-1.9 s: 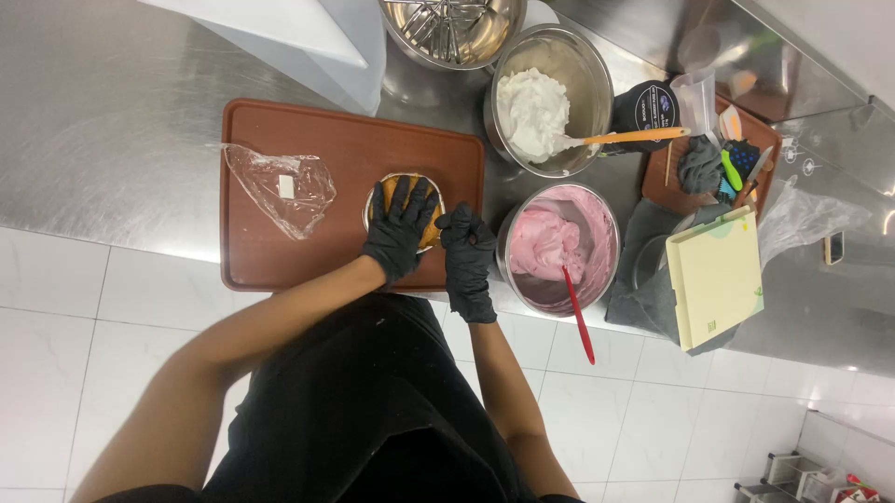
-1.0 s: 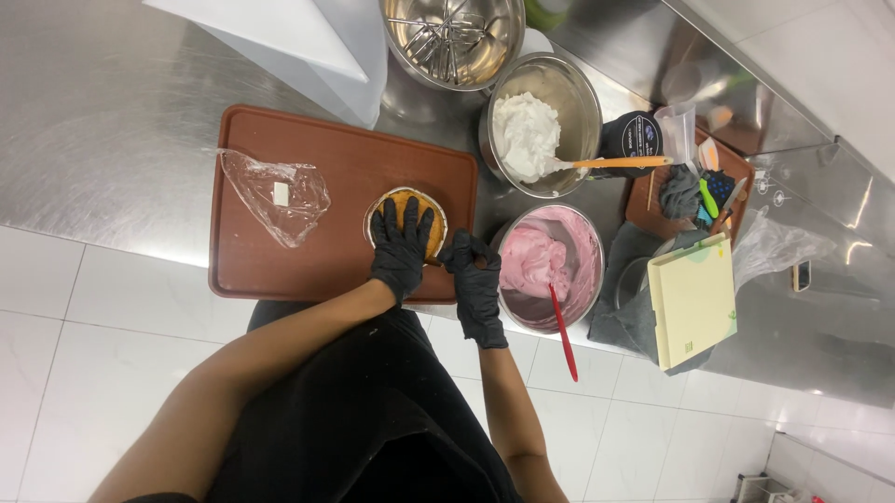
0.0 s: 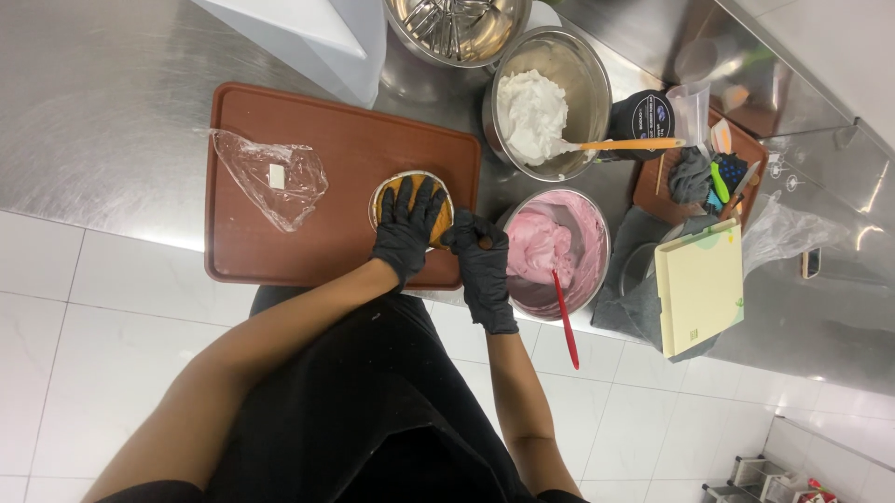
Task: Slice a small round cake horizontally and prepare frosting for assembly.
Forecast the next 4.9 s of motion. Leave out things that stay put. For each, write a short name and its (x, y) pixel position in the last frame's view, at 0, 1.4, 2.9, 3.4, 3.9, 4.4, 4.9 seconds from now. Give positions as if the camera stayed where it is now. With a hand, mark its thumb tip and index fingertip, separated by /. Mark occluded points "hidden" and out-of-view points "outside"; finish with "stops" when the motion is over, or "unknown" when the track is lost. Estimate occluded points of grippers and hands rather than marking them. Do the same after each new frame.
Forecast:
small round sponge cake: (414, 210) (423, 219) (405, 211) (408, 209) (412, 205) (393, 219) (399, 207)
round metal cake tin: (413, 211) (421, 219) (407, 211) (406, 211) (406, 203) (396, 204) (282, 159)
serrated knife with wooden handle: (450, 245) (459, 248) hidden (448, 233) (452, 282) (445, 243) (451, 233)
left hand: (425, 239)/(438, 193) (412, 246)/(449, 222) (403, 211)/(386, 171) (408, 265)/(412, 215) (413, 255)/(424, 209) (418, 259)/(420, 233) (246, 154)/(262, 148)
right hand: (460, 217)/(450, 227) (466, 226)/(452, 238) (411, 203)/(432, 203) (427, 225)/(426, 230) (429, 224)/(427, 223) (425, 237)/(450, 192) (433, 224)/(440, 214)

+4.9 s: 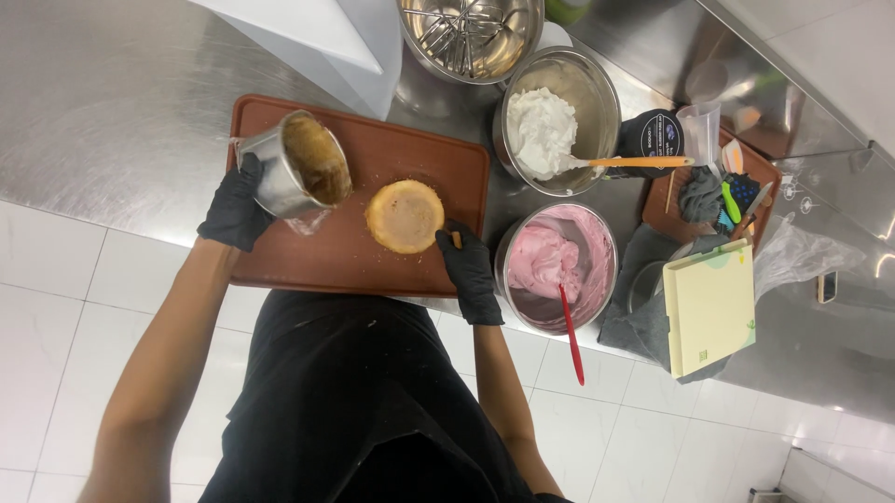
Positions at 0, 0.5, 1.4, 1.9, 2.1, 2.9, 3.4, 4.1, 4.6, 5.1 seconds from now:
round metal cake tin: (295, 165) (277, 150) stops
serrated knife with wooden handle: (457, 242) (459, 229) (457, 265) (480, 316) (487, 305) (474, 268) (472, 253) (465, 301) (468, 267) (434, 226)
round parchment liner: (408, 218) (408, 218) (415, 203) (407, 189) (384, 177) (283, 162) stops
left hand: (260, 158)/(277, 154) (217, 131)/(193, 100) (415, 239)/(417, 232) (393, 170)/(401, 176) (360, 153)/(372, 160) (253, 136)/(239, 112) (412, 202)/(410, 169) (404, 257)/(457, 205) (417, 207)/(394, 167) (420, 257)/(409, 170)
right hand: (439, 233)/(447, 223) (439, 223)/(444, 226) (440, 259)/(437, 258) (424, 240)/(448, 210) (424, 237)/(443, 208) (407, 215)/(411, 194) (454, 240)/(459, 224) (483, 339)/(479, 311) (456, 322)/(467, 289) (436, 282)/(448, 257)

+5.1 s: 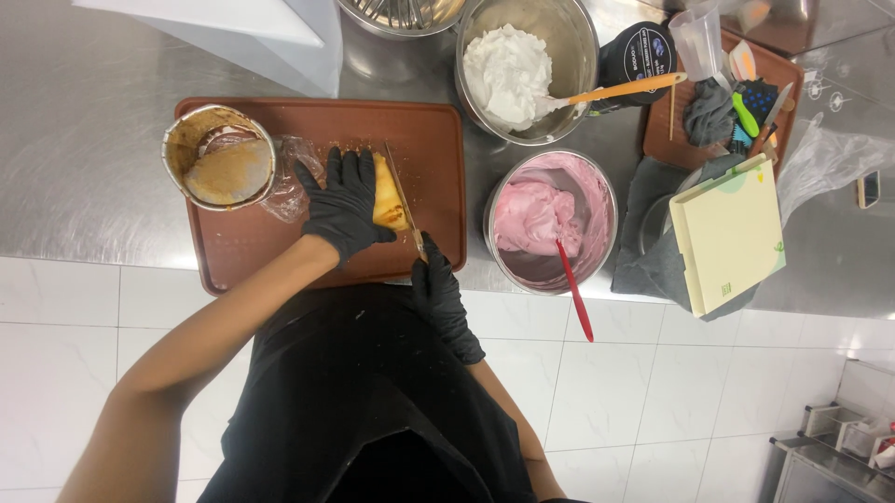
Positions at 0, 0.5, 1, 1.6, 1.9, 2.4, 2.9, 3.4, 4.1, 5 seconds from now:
serrated knife with wooden handle: (406, 207) (407, 218) (397, 222) (395, 214) (397, 208) (399, 210) (402, 220) (403, 218) (410, 236) (411, 235)
left hand: (395, 243)/(366, 151) (405, 239)/(373, 151) (400, 232)/(361, 149) (401, 233)/(362, 149) (402, 233)/(362, 147) (402, 231)/(361, 147) (400, 229)/(359, 146) (398, 225)/(358, 139) (394, 221)/(358, 136) (391, 214)/(370, 165)
right hand: (418, 266)/(425, 238) (423, 276)/(430, 243) (419, 283)/(424, 244) (419, 280)/(424, 242) (420, 276)/(424, 238) (418, 271)/(423, 236) (419, 275)/(423, 242) (419, 271)/(424, 236) (427, 291)/(431, 256) (433, 291)/(434, 259)

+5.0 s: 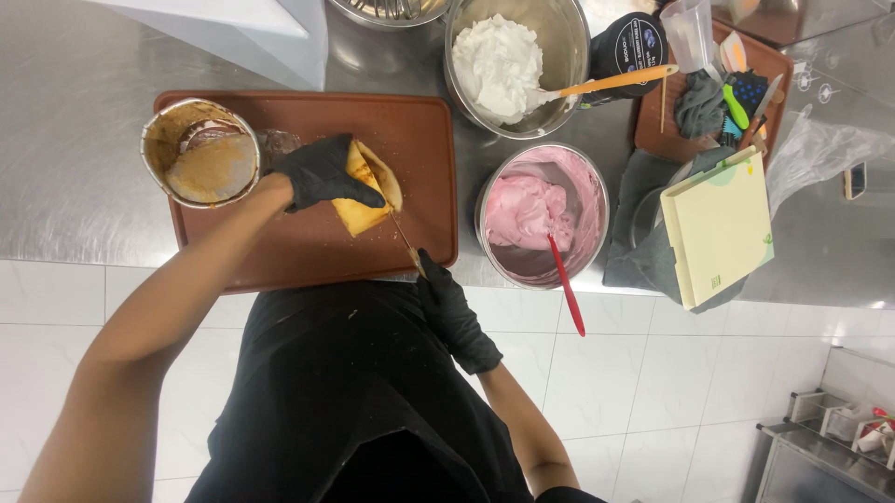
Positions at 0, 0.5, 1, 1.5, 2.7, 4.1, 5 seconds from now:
serrated knife with wooden handle: (400, 228) (399, 232) (392, 216) (389, 215) (386, 209) (374, 192) (404, 238)
left hand: (378, 206)/(357, 157) (403, 248)/(371, 153) (385, 225)/(363, 142) (381, 220)/(353, 127) (369, 204)/(343, 112) (365, 193)/(337, 110) (356, 160)/(306, 132)
right hand: (423, 285)/(424, 252) (416, 279)/(418, 245) (406, 269)/(410, 231) (410, 272)/(414, 238) (404, 257)/(408, 226) (392, 242)/(396, 208) (412, 271)/(413, 248)

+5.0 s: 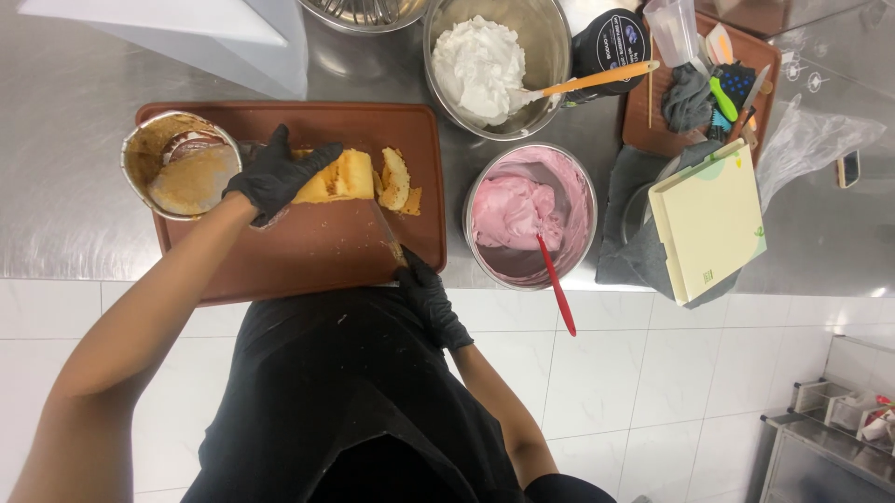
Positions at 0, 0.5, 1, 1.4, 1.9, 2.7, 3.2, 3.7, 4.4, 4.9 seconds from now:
small round sponge cake: (333, 176) (339, 187) (347, 182) (347, 179) stops
serrated knife with wooden handle: (390, 238) (383, 180) (380, 201) (379, 207) (379, 217) (372, 195) (371, 195) (375, 198) (378, 202) (379, 207)
left hand: (335, 159)/(285, 133) (332, 191)/(289, 150) (347, 226)/(348, 133) (357, 226)/(335, 124) (361, 224)/(335, 133) (364, 221)/(339, 134) (365, 222)/(337, 136) (365, 222)/(340, 135) (370, 219)/(342, 138) (369, 213)/(342, 136)
right hand: (399, 270)/(400, 247) (389, 231)/(396, 205) (382, 253)/(393, 224) (388, 262)/(397, 230) (388, 262)/(395, 228) (382, 246)/(389, 207) (382, 243)/(387, 208) (385, 250)/(391, 214) (388, 251)/(393, 216) (389, 258)/(395, 222)

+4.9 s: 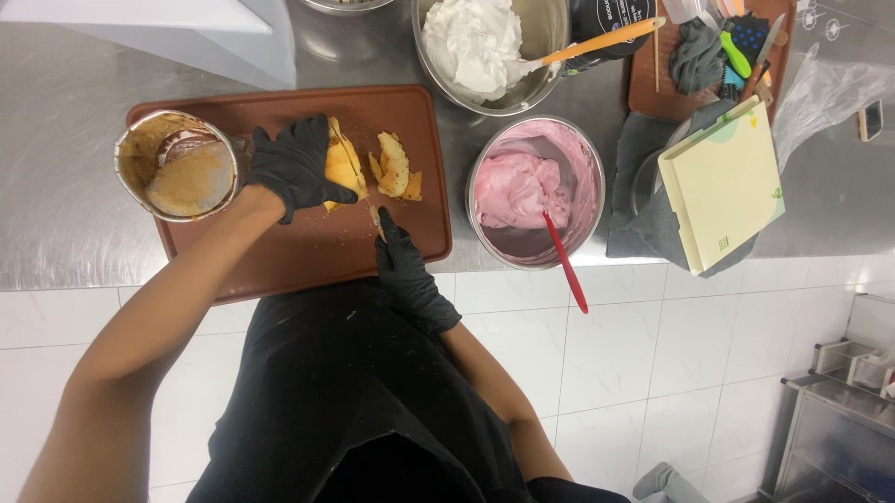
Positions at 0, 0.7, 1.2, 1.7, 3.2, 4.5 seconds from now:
small round sponge cake: (336, 166) (328, 162) (340, 178) (343, 189) (329, 197) (366, 190)
serrated knife with wooden handle: (368, 198) (376, 219) (384, 176) (367, 133) (324, 141) (373, 243)
left hand: (357, 205)/(323, 127) (342, 193)/(316, 115) (355, 223)/(335, 139) (348, 236)/(324, 151) (333, 201)/(309, 159) (342, 220)/(334, 159)
right hand: (382, 250)/(385, 213) (394, 271)/(398, 236) (387, 232)/(395, 207) (371, 183)/(371, 180) (341, 193)/(340, 185) (383, 273)/(374, 214)

